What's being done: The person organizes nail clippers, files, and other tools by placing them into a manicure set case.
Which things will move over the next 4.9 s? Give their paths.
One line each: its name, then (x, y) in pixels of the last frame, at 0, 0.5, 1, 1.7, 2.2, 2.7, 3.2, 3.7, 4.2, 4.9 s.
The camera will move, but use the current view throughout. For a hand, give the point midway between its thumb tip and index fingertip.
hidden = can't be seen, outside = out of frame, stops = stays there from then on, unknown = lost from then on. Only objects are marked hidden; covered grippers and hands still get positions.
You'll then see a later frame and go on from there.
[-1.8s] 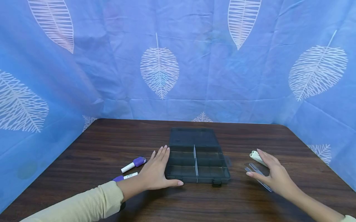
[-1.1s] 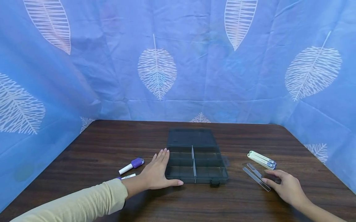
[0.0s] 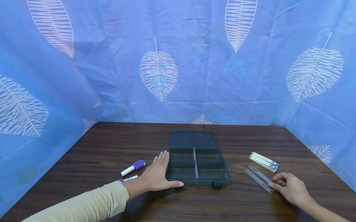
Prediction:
clear glass nail file: (261, 175) (261, 175) (260, 174) (253, 159) (240, 152) (223, 150) (210, 153) (207, 155) stops
right hand: (275, 183) (277, 183) (275, 182) (269, 166) (255, 158) (238, 154) (225, 155) (218, 155) (218, 156) (220, 150)

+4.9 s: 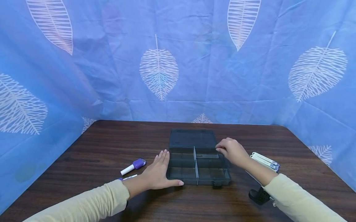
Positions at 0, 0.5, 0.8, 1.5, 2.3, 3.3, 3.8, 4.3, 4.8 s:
clear glass nail file: (257, 181) (257, 181) (257, 181) (257, 181) (259, 180) (258, 179) (256, 173) (243, 161) (233, 156)
right hand: (220, 150) (229, 153) (244, 159) (262, 175) (273, 189) (275, 187) (273, 181) (260, 168) (249, 162)

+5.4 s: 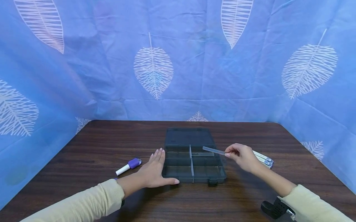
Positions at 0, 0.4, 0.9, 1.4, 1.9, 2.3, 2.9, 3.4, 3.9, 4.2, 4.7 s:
clear glass nail file: (215, 151) (206, 152) (204, 157) stops
right hand: (230, 154) (222, 153) (215, 155) (214, 157) (219, 149) (226, 149) (243, 154) (260, 152) (272, 159) (274, 164) (274, 166)

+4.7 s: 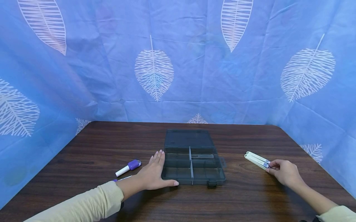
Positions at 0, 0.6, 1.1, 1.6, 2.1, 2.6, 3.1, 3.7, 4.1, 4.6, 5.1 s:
cream nail clipper: (257, 162) (256, 162) (255, 162) (254, 162) (253, 162) (248, 156) (239, 153) (224, 159) (214, 162) (207, 164) (205, 169)

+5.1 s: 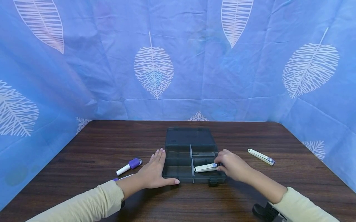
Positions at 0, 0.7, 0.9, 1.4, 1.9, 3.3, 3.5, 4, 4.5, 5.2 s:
right hand: (220, 168) (219, 167) (221, 161) (238, 152) (254, 152) (275, 161) (277, 162) (277, 163) (275, 163) (273, 162)

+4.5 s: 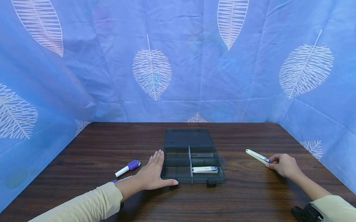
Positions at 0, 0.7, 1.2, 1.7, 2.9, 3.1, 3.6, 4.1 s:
cream nail clipper: (259, 157) (255, 157) (251, 156) (246, 153) (230, 155) (226, 158) (213, 165) (209, 171)
right hand: (273, 163) (271, 162) (267, 160) (263, 156) (246, 158) (242, 159) (227, 165) (221, 169)

